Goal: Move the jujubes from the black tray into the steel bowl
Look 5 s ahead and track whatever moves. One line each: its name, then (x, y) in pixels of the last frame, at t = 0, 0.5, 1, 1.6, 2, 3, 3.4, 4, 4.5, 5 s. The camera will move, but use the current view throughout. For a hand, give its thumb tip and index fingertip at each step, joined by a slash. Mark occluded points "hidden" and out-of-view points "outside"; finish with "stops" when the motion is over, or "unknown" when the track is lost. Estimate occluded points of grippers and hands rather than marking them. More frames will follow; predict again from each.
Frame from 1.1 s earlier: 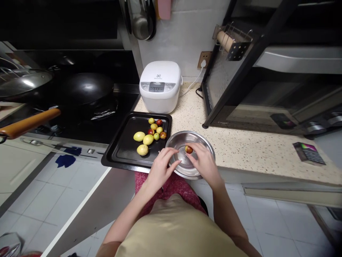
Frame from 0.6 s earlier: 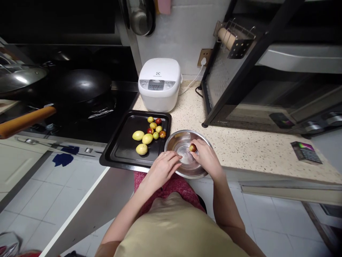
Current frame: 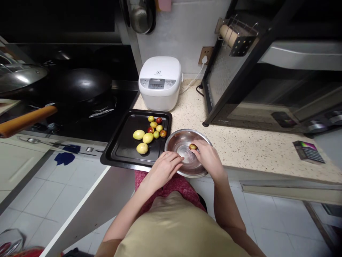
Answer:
brown and yellow mottled jujube: (163, 133) (163, 133) (163, 134) (164, 134) (184, 155) (196, 157) stops
small green jujube: (156, 134) (156, 134) (156, 134) (156, 134) (156, 134) (156, 134) (156, 134) (157, 134) (158, 135) (185, 145)
left hand: (182, 165)/(185, 161) (172, 153)/(180, 146) (162, 135)/(166, 135) (163, 137)/(166, 134) (185, 160)/(185, 152) (190, 183)/(191, 173) (190, 183)/(191, 173) (157, 139)/(159, 131) (155, 136)/(159, 134) (184, 148)/(187, 145)
right hand: (195, 149)/(189, 145) (195, 150)/(189, 146) (198, 156)/(190, 153) (197, 158)/(188, 153) (190, 162)/(182, 151) (197, 160)/(192, 153) (198, 159)/(193, 151) (189, 163)/(185, 163) (186, 172)/(185, 168) (186, 178)/(186, 172)

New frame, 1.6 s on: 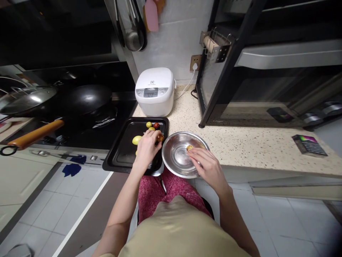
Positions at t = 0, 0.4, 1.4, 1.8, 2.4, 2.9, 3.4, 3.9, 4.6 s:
brown and yellow mottled jujube: (160, 138) (179, 156) (193, 158) stops
small green jujube: (154, 139) (154, 139) (154, 139) (154, 139) (155, 139) (156, 139) (181, 147) (182, 148) (184, 149)
left hand: (160, 141)/(162, 137) (181, 161)/(180, 153) (187, 183)/(188, 174) (187, 184)/(189, 174) (155, 144)/(156, 135) (154, 141)/(157, 138) (181, 150)/(184, 147) (181, 152)/(183, 148) (159, 137)/(164, 133)
right hand: (193, 158)/(184, 154) (186, 163)/(177, 152) (195, 161)/(189, 155) (196, 160)/(190, 152) (185, 164)/(181, 164) (183, 173)/(181, 169) (183, 179)/(182, 172) stops

